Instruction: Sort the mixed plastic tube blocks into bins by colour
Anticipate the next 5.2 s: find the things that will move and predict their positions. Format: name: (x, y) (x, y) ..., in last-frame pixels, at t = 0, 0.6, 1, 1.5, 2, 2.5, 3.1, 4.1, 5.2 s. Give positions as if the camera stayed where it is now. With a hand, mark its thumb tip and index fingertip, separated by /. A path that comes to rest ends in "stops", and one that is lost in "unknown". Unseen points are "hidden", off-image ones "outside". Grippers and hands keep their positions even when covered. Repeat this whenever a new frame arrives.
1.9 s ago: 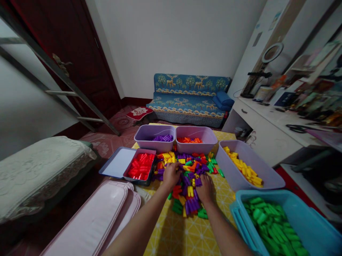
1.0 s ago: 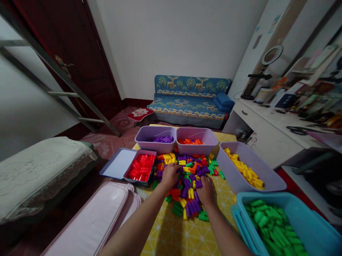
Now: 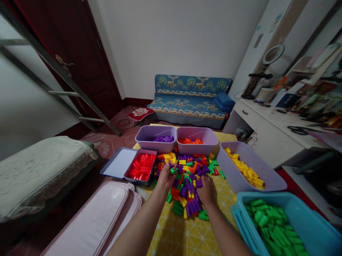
purple tube block: (170, 165) (174, 165) (177, 166) (174, 167) (172, 170) (169, 172) (169, 148) hidden hidden
left hand: (172, 161)/(170, 161) (176, 162)/(174, 165) (182, 167)/(180, 167) (180, 166)/(180, 169) (164, 171)/(168, 167) (177, 174)/(175, 170) (167, 149)/(166, 147) (171, 176)/(171, 165) (168, 187)/(162, 177)

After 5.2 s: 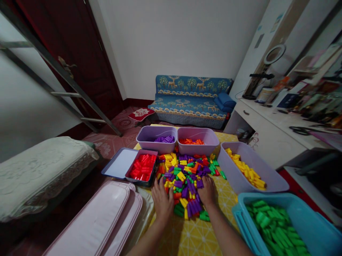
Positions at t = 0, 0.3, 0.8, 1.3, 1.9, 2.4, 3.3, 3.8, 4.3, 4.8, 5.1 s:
green tube block: hidden hidden hidden hidden hidden hidden hidden hidden (187, 188) (197, 192) (194, 192)
left hand: (168, 187)/(163, 177) (170, 183)/(164, 174) (171, 175)/(173, 166) (166, 181)/(164, 170) (175, 176)/(173, 166) stops

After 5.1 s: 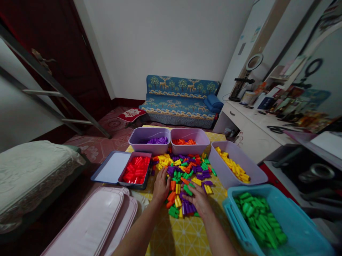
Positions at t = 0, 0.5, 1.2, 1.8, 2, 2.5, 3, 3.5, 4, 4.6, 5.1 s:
green tube block: (188, 191) (186, 194) (193, 189) (247, 186) hidden hidden hidden hidden hidden hidden hidden
orange tube block: (173, 186) (173, 186) (173, 186) (173, 186) (173, 186) (173, 186) (172, 184) (182, 174) (190, 145) hidden hidden
right hand: (188, 186)/(187, 181) (184, 185)/(183, 183) (193, 178)/(190, 185) (251, 186)/(238, 176) (255, 192)/(241, 177) (187, 183)/(184, 175) (169, 194)/(167, 184) (182, 174)/(182, 171) (190, 149)/(194, 146) (193, 149)/(193, 145) (192, 153)/(190, 149)

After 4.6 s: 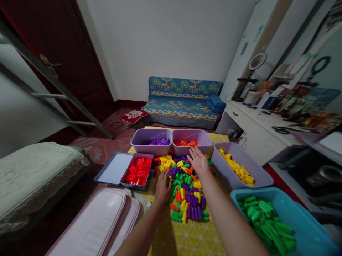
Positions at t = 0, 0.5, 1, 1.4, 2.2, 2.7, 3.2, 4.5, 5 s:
pile of mixed-colour tube blocks: (185, 181) (185, 181) (185, 181) (187, 181) (187, 177) (187, 175) stops
right hand: (195, 151)/(195, 146) (194, 154)/(192, 150) (186, 180)/(182, 169) (186, 210)/(199, 192) (174, 222)/(172, 201) (184, 187)/(188, 175) (186, 186)/(189, 174) (185, 187)/(189, 176) (187, 179)/(183, 170)

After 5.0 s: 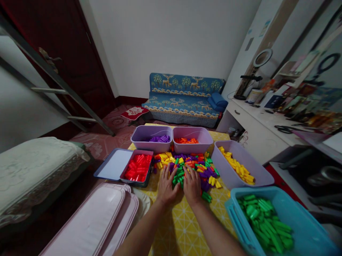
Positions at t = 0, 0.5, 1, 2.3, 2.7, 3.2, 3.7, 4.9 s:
green tube block: (180, 174) (184, 179) (246, 190) hidden hidden hidden hidden hidden
pile of mixed-colour tube blocks: (186, 171) (186, 171) (186, 171) (186, 170) (187, 173) (187, 176) (187, 177) (188, 180)
right hand: (186, 177)/(183, 167) (184, 181)/(185, 177) (241, 185)/(234, 182) (190, 157)/(193, 155) (185, 166)/(186, 164) (173, 163)/(174, 158) (199, 156)/(201, 152) (183, 161)/(184, 156)

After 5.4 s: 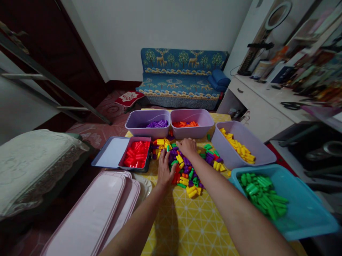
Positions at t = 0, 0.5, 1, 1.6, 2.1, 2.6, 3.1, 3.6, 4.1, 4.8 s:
green tube block: hidden hidden hidden hidden (204, 156) (215, 154) (257, 173) hidden hidden hidden
yellow tube block: hidden hidden hidden (185, 169) (185, 169) (185, 169) (185, 169) (185, 169) (182, 166) (211, 140)
right hand: (177, 142)/(179, 145) (164, 147)/(164, 143) (171, 157)/(171, 156) (206, 158)/(202, 152) (204, 157)/(202, 154) (213, 155)/(212, 155) (259, 173)/(246, 158) (208, 160)/(206, 160) (185, 169)/(182, 159) (211, 143)/(213, 142)

